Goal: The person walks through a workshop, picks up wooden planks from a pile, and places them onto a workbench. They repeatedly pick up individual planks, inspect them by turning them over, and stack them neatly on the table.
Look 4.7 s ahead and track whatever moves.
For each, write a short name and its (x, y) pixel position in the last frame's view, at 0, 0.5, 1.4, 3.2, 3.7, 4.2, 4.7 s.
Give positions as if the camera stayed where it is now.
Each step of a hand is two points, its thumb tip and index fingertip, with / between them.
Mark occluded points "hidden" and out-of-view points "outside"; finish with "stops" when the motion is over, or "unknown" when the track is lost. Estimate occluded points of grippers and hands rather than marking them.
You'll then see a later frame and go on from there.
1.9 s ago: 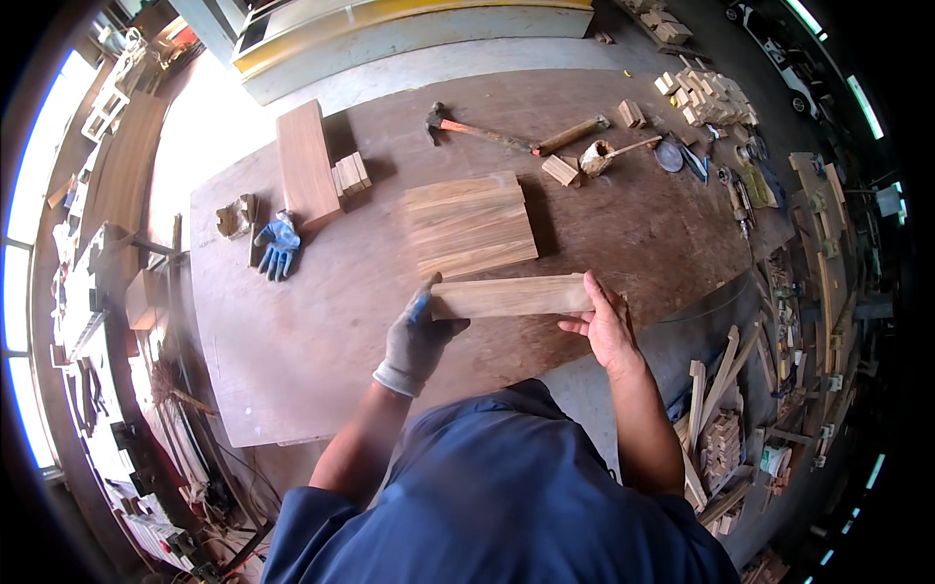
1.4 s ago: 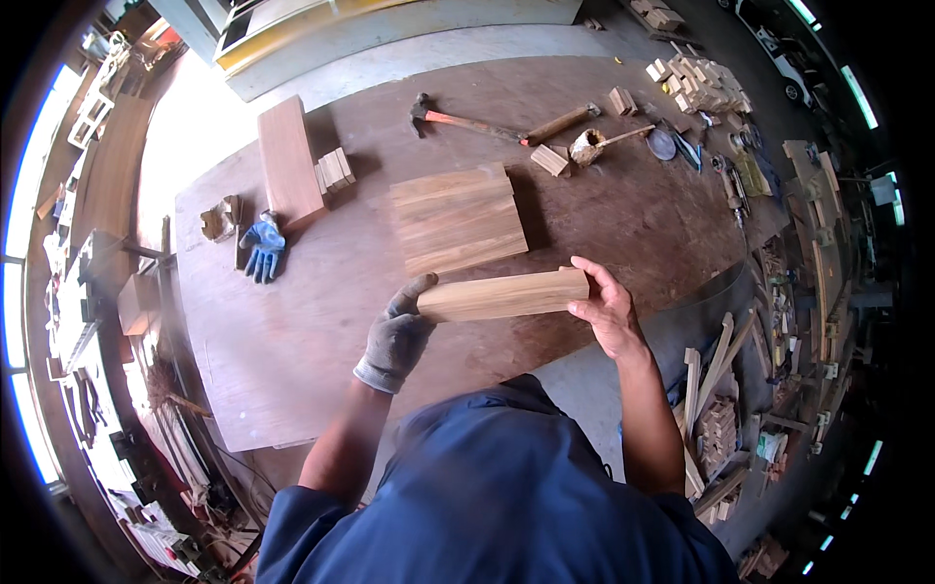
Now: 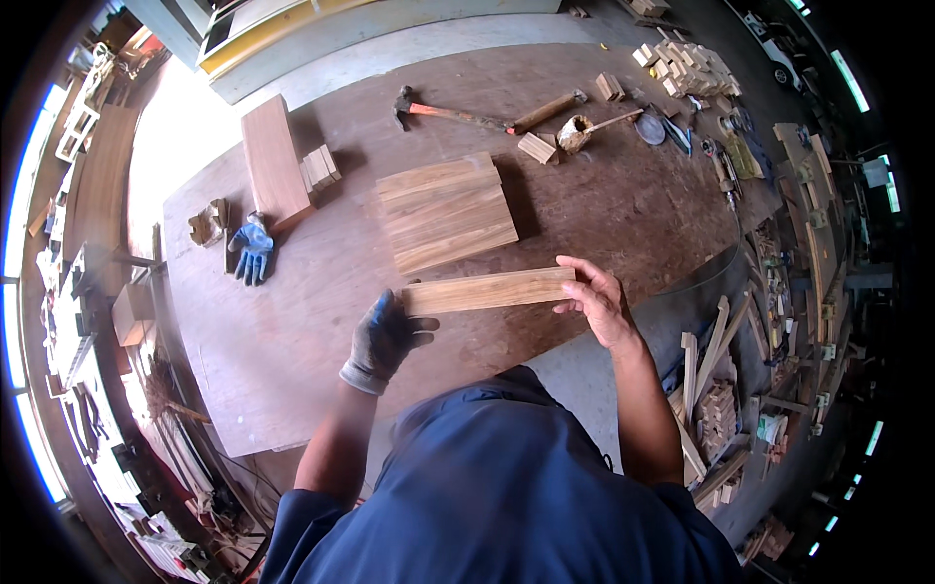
short wooden plank: (488, 291) (490, 298) (471, 286) (466, 254) stops
left hand: (409, 308)/(419, 294) (420, 323)/(416, 282) (410, 292)/(415, 301) (484, 396)/(492, 389) (489, 517)/(484, 513) (455, 455)/(451, 451) (458, 443)/(462, 443)
right hand: (567, 285)/(559, 263) (550, 310)/(556, 269) (517, 258)/(522, 281) (486, 509)/(483, 509) (427, 547)/(423, 545) (444, 549)/(440, 546) (386, 545)/(382, 542)

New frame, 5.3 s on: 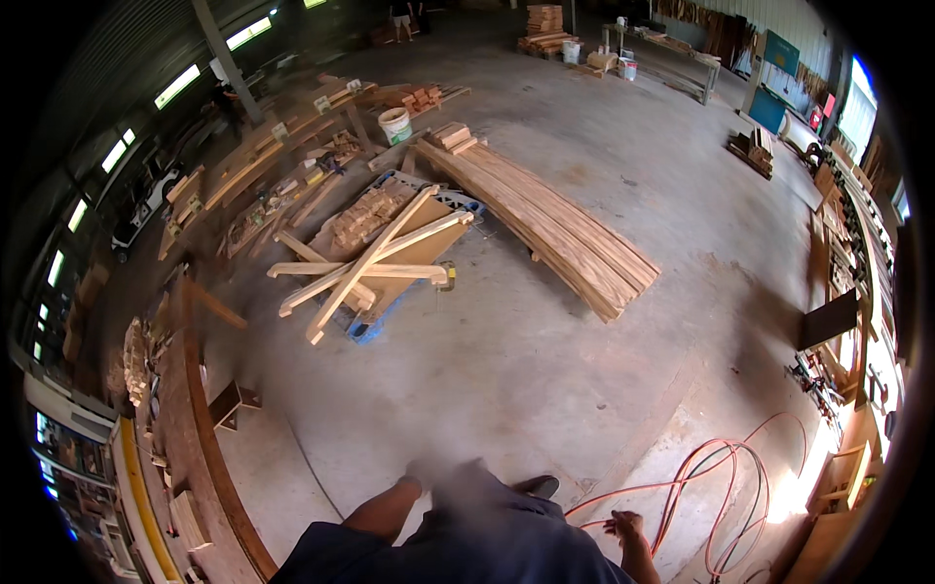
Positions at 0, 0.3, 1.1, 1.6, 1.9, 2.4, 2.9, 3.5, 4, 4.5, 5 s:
left hand: (437, 476)/(437, 471) (470, 467)/(464, 468) (627, 299)/(622, 301) (619, 383)/(612, 388) (666, 348)/(661, 359) (649, 223)/(649, 226) (635, 279)/(636, 280) (603, 212)/(604, 217) (533, 161)/(533, 164) (565, 157)/(568, 162) (495, 130)/(499, 131)
right hand: (613, 512)/(610, 516) (643, 481)/(637, 485) (715, 431)/(712, 436) (760, 322)/(760, 326) (733, 236)/(731, 240) (741, 243)/(742, 246) (676, 177)/(678, 178) (602, 132)/(604, 132) (567, 122)/(570, 124) (509, 109)/(512, 108) (491, 113)/(490, 113)

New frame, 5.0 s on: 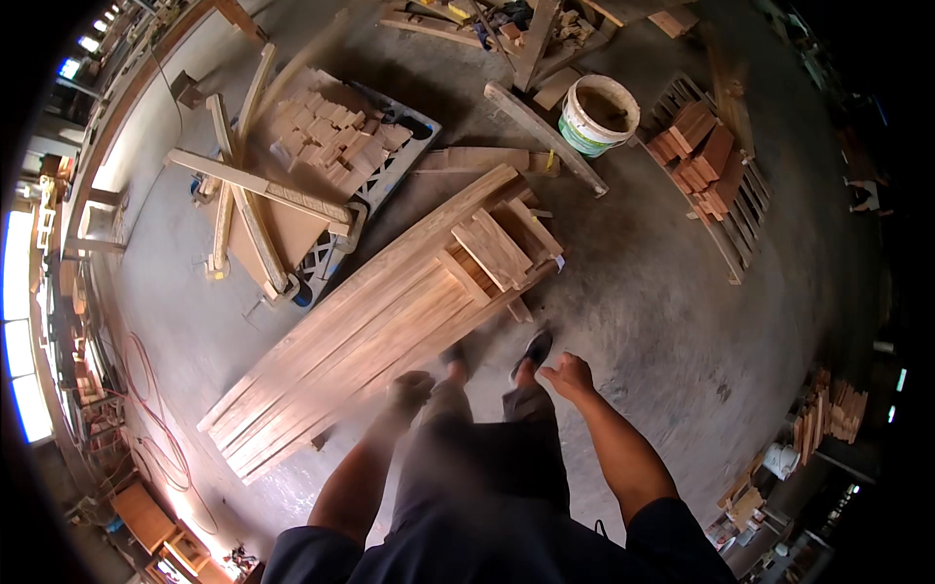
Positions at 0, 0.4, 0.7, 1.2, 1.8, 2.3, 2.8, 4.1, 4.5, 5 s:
short wooden plank: (503, 239) (503, 239) (503, 239) (482, 261) (561, 306) (555, 309) (551, 309) (530, 315) (524, 309) (538, 328)
short wooden plank: (488, 253) (488, 253) (488, 253) (496, 254) (557, 317) (545, 323) (543, 326) (534, 329) (530, 326) (545, 325)
short wooden plank: (463, 277) (463, 277) (463, 277) (463, 277) (455, 280) (489, 246) (512, 232) stops
bundle of short wooden planks: hidden hidden hidden hidden (505, 250) (505, 250) (505, 250) (497, 252) (493, 249) (484, 259)
left hand: (429, 381)/(432, 386) (480, 370)/(485, 371) (496, 387)/(495, 387) (478, 341)/(475, 339) (461, 291)/(448, 299) (492, 258)/(481, 264) (505, 288)/(474, 276) (495, 270)/(459, 265) (506, 266)/(457, 262) (492, 279)/(452, 272)
right hand: (541, 372)/(557, 364) (497, 311)/(521, 269) (485, 288)/(507, 240) (497, 285)/(511, 251) (556, 331)/(552, 325) (551, 332)/(544, 332) (541, 331)/(541, 333) (522, 339)/(534, 337) (517, 343)/(527, 334) (536, 349)/(534, 345)

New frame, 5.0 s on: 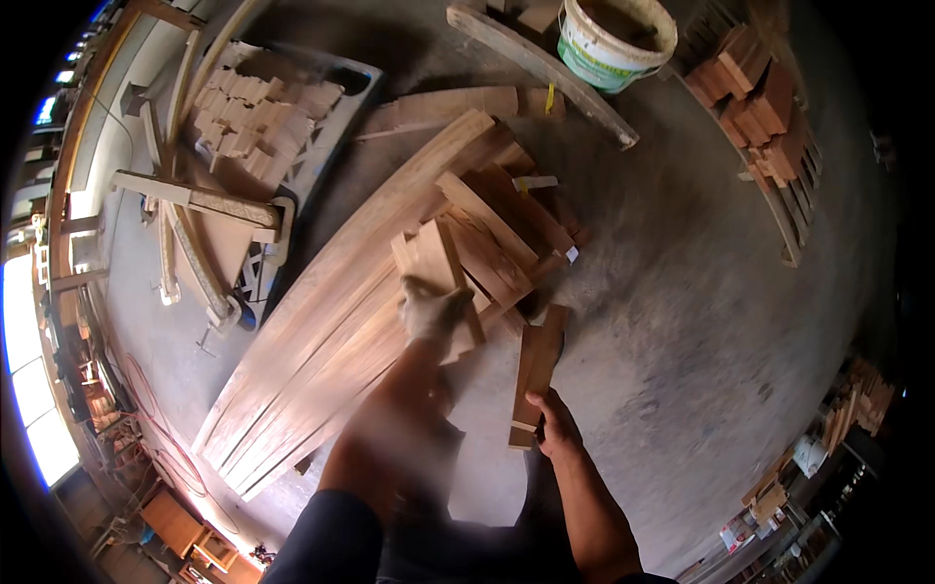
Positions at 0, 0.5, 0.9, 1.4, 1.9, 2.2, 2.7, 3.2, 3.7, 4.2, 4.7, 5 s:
short wooden plank: (535, 372) (539, 453) (425, 560) (357, 531) (263, 507) (219, 500) (191, 484) (202, 503) (124, 423) (112, 407) (100, 326) (56, 264)
short wooden plank: (546, 365) (513, 454) (439, 506) (402, 468) (280, 474) (233, 482) (209, 474) (217, 499) (137, 421) (121, 412) (109, 329) (68, 262)
short wooden plank: (526, 391) (527, 476) (449, 545) (388, 507) (278, 496) (231, 497) (202, 481) (213, 502) (132, 423) (119, 409) (107, 329) (63, 266)
bundle of short wooden planks: (437, 285) (291, 511) outside outside outside outside outside (207, 545) (160, 491) (119, 425) (75, 361) (60, 329)
left hand: (467, 296)/(412, 285) (315, 495)/(294, 471) outside/(395, 582) outside outside outside (288, 570)/(293, 569) (223, 543)/(225, 544) (172, 486)/(173, 486) (131, 427)/(133, 424) (83, 361)/(87, 357) (68, 328)/(71, 326)
right hand: (532, 398)/(532, 384) (552, 450)/(532, 425) (455, 534)/(445, 488) (344, 502)/(373, 472) (256, 498)/(278, 485) (214, 500)/(232, 490) (201, 488)/(212, 478) (217, 499)/(231, 498) (135, 431)/(148, 425) (126, 409)/(136, 413) (111, 321)/(120, 324) (62, 273)/(70, 259)

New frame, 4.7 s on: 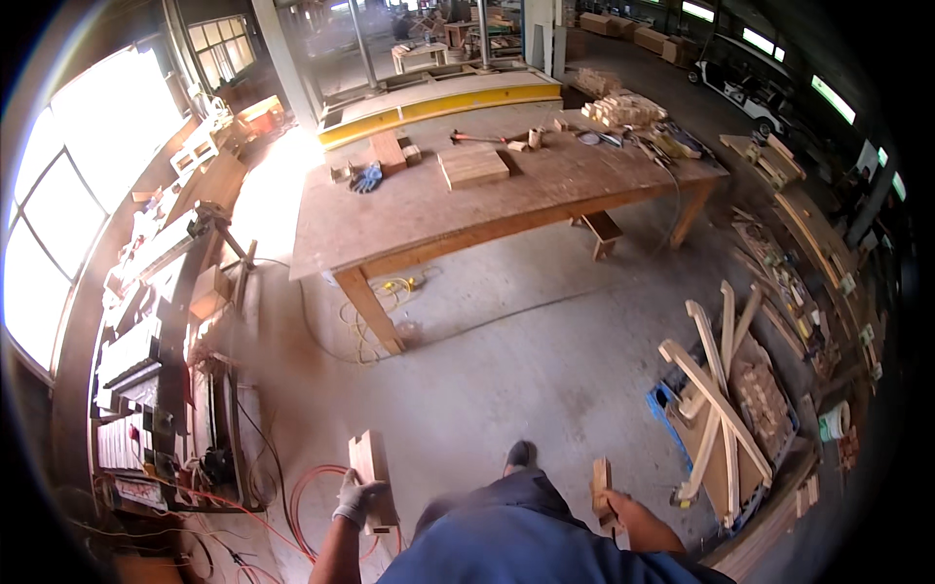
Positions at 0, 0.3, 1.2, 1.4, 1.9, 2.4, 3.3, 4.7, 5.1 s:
short wooden plank: (602, 489) (554, 323) (389, 199) (389, 199) (389, 199) (383, 195) (441, 159) (472, 166) (469, 166)
short wooden plank: (606, 498) (563, 347) (429, 176) stops
short wooden plank: (599, 496) (554, 340) (413, 194) stops
bundle of short wooden planks: (371, 480) (377, 398) (369, 223) stops
left hand: (382, 488)/(355, 470) (390, 409)/(362, 396) (384, 250)/(353, 244) (387, 252)/(356, 248) (407, 236)/(393, 233) (398, 230)/(381, 222) (430, 192)/(441, 202) (450, 194)/(447, 196) (445, 192)/(444, 195)
right hand: (596, 488)/(597, 495) (559, 354)/(567, 349) (455, 241)/(469, 222) (483, 248)/(494, 227) (497, 254)/(492, 228) (502, 248)/(497, 230) (482, 163)/(479, 178) (504, 178)/(503, 170) (501, 176)/(504, 175)

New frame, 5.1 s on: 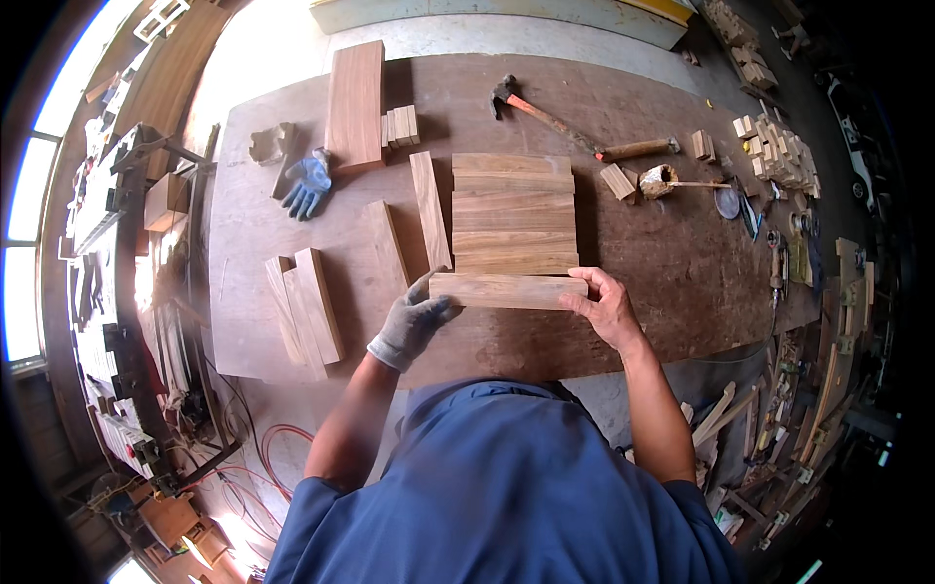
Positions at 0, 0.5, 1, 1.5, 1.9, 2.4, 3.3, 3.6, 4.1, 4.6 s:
short wooden plank: (430, 210) (430, 210) (430, 210) (430, 210) (430, 210) (430, 210) (427, 190) (442, 214) (517, 290) (512, 285)
left hand: (447, 298)/(449, 272) (443, 295)/(451, 282) (444, 316)/(442, 269) (446, 318)/(443, 277) (465, 307)/(448, 284) (460, 297)/(450, 278) (445, 244)/(427, 234) (423, 274)/(417, 252) (442, 317)/(459, 306) (438, 286)/(455, 296)
right hand: (563, 300)/(572, 275) (578, 280)/(568, 284) (568, 314)/(575, 283) (566, 317)/(575, 288) (568, 300)/(575, 289) (565, 298)/(569, 287) (563, 303)/(572, 293) (573, 277)/(578, 271) (589, 257)/(577, 256) (582, 276)/(578, 268)

